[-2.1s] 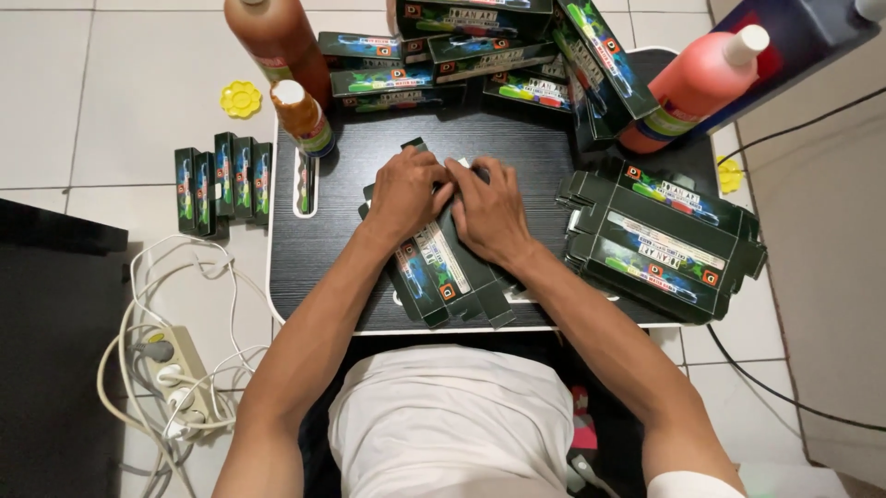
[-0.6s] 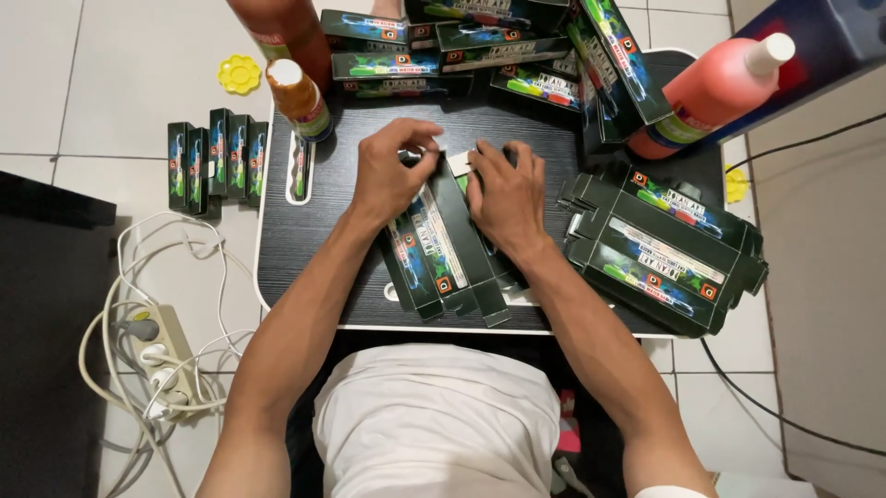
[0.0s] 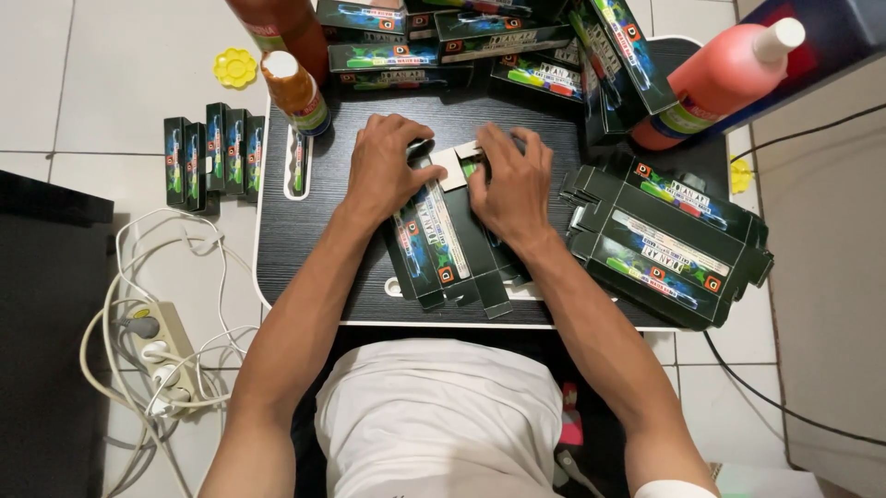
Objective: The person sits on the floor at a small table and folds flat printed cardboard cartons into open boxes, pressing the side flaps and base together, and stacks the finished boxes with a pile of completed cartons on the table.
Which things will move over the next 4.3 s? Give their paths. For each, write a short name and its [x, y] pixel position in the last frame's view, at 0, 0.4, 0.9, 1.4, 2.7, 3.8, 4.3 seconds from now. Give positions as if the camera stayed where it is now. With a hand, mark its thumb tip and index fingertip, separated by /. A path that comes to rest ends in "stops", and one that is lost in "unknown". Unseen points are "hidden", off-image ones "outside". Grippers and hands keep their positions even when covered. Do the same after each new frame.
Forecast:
dark green printed cardboard carton: [450, 235] [444, 234] [445, 236] [449, 234] [462, 238] [479, 231] [475, 231]
left hand: [440, 176]/[430, 139] [435, 169]/[430, 162] [440, 168]/[431, 168] [443, 156]/[444, 148] [462, 163]/[457, 158] [442, 180]/[428, 149] [433, 167]/[405, 145]
right hand: [480, 165]/[475, 133] [455, 180]/[436, 146] [447, 171]/[439, 151] [471, 152]/[457, 157] [460, 175]/[469, 153] [467, 176]/[477, 157] [467, 176]/[480, 155]

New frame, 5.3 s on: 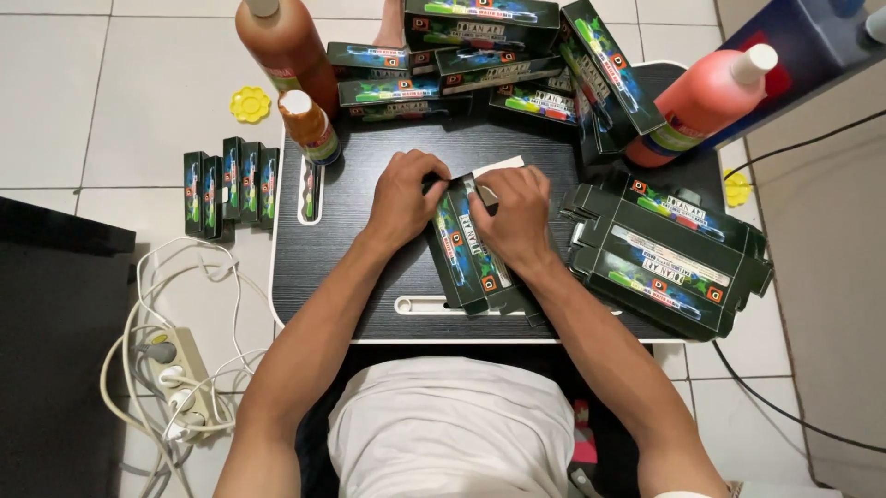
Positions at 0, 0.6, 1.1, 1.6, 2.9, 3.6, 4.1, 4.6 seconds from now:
left hand: [445, 188]/[445, 178] [465, 206]/[453, 195] [462, 206]/[453, 195] [463, 199]/[451, 194] [436, 161]/[433, 148] [441, 169]/[418, 147] [440, 196]/[437, 193] [461, 195]/[445, 187]
right hand: [472, 193]/[476, 184] [477, 199]/[468, 180] [467, 206]/[450, 166] [474, 202]/[460, 173] [459, 186]/[457, 176] [477, 170]/[474, 167] [471, 192]/[464, 188] [470, 194]/[464, 185]

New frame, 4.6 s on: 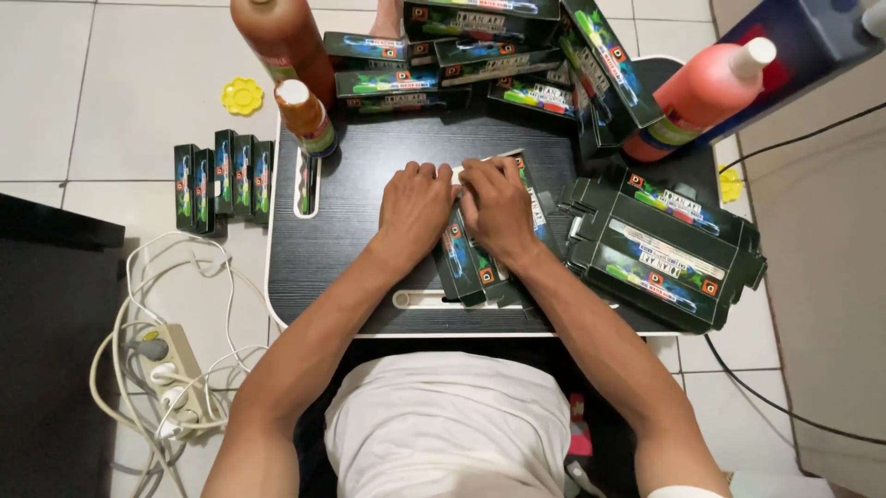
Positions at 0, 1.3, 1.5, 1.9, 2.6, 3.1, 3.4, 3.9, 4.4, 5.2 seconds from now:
dark green printed cardboard carton: [487, 235] [466, 237] [451, 243] [440, 249] [444, 221] [450, 216] [452, 220] [453, 218] stops
left hand: [457, 188]/[441, 180] [437, 159]/[440, 136] [441, 157]/[448, 136] [441, 168]/[427, 109] [416, 174]/[427, 148] [437, 157]/[439, 158] [444, 164]/[442, 171] [447, 190]/[440, 178] [441, 190]/[408, 191] [462, 190]/[444, 157]
right hand: [466, 187]/[461, 178] [486, 158]/[500, 123] [470, 203]/[485, 139] [491, 177]/[497, 175] [517, 197]/[526, 149] [490, 171]/[464, 141] [464, 188]/[450, 161] [458, 192]/[450, 166] [466, 173]/[474, 159] [470, 178]/[469, 160]

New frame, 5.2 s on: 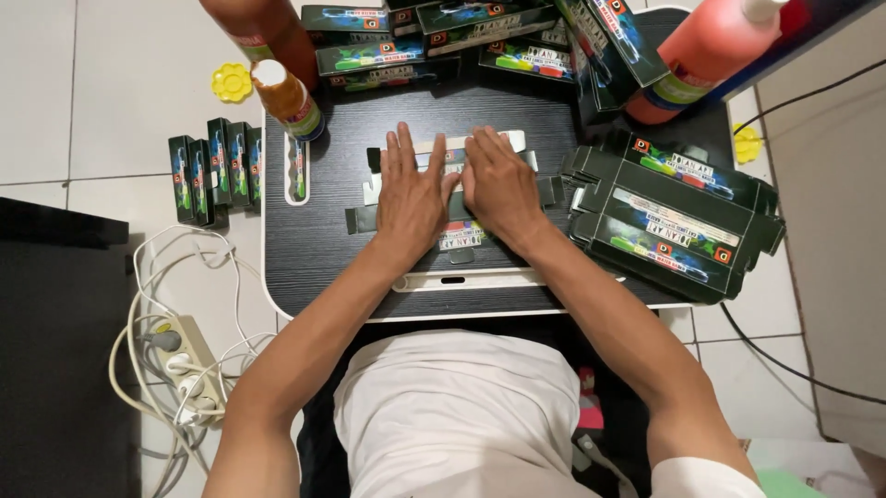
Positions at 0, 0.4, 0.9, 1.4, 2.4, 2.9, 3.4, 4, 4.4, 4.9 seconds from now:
dark green printed cardboard carton: [454, 196] [453, 201] [451, 196] [448, 196] [450, 197] [449, 201] [449, 196] [452, 178] stops
left hand: [459, 172]/[440, 137] [444, 171]/[425, 134] [414, 160]/[421, 148] [439, 184]/[424, 175] [423, 186]/[381, 168] [422, 193]/[389, 157] [417, 171]/[410, 155] [410, 170]/[415, 170] [434, 182]/[422, 163] [440, 179]/[421, 150]
right hand: [467, 158]/[466, 139] [477, 158]/[486, 134] [485, 144]/[476, 144] [463, 173]/[472, 161] [464, 165]/[493, 146] [481, 163]/[498, 148] [466, 189]/[478, 141] [491, 175]/[483, 166] [473, 173]/[482, 156] [458, 172]/[473, 142]

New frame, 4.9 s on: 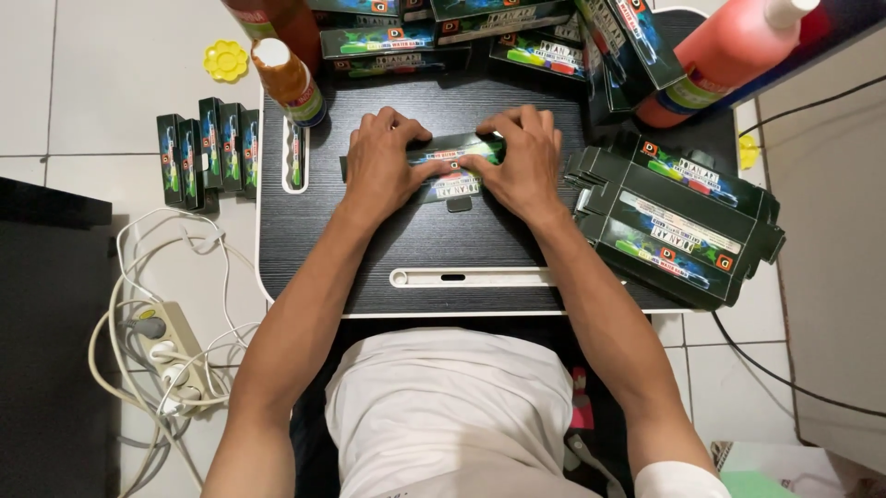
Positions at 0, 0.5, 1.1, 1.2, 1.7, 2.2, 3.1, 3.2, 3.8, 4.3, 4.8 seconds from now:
dark green printed cardboard carton: [454, 169] [454, 169] [455, 167] [453, 168] [456, 155] [440, 121] [461, 228] [458, 228] [449, 197] [451, 198] [460, 194]
left hand: [445, 170]/[427, 140] [436, 174]/[403, 138] [414, 180]/[372, 143] [411, 181]/[370, 144] [416, 159]/[397, 146] [395, 131]/[367, 135] [437, 183]/[442, 139] [428, 169]/[428, 149] [425, 162]/[431, 161] [456, 194]/[452, 180] [454, 196]/[420, 160]
right hand: [464, 164]/[481, 134] [469, 165]/[496, 131] [492, 162]/[514, 128] [494, 163]/[516, 129] [497, 136]/[527, 86] [487, 139]/[558, 97] [447, 182]/[436, 110] [457, 200]/[440, 126] [473, 154]/[474, 157] [464, 195]/[450, 143] [479, 183]/[503, 137]

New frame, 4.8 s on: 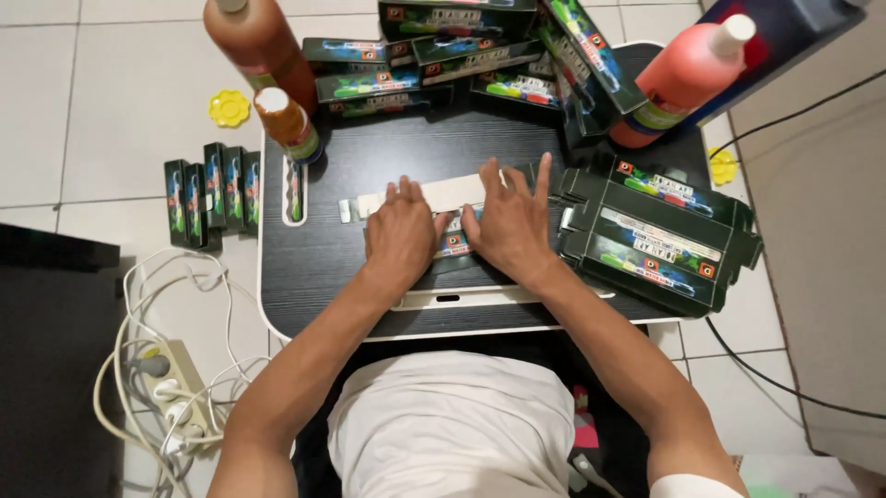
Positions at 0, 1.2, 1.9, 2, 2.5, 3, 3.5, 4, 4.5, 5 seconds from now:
left hand: [447, 219]/[412, 187] [428, 212]/[423, 158] [420, 198]/[420, 184] [420, 201]/[419, 183] [442, 212]/[421, 190] [452, 210]/[419, 191] [454, 209]/[420, 191] [450, 214]/[420, 196] [449, 206]/[424, 197] [443, 220]/[418, 189]
right hand: [468, 205]/[489, 162] [466, 204]/[467, 163] [474, 190]/[476, 193] [476, 189]/[478, 195] [472, 203]/[477, 195] [463, 202]/[474, 196] [460, 194]/[474, 191] [462, 195]/[476, 194] [467, 196]/[471, 191] [460, 204]/[475, 186]

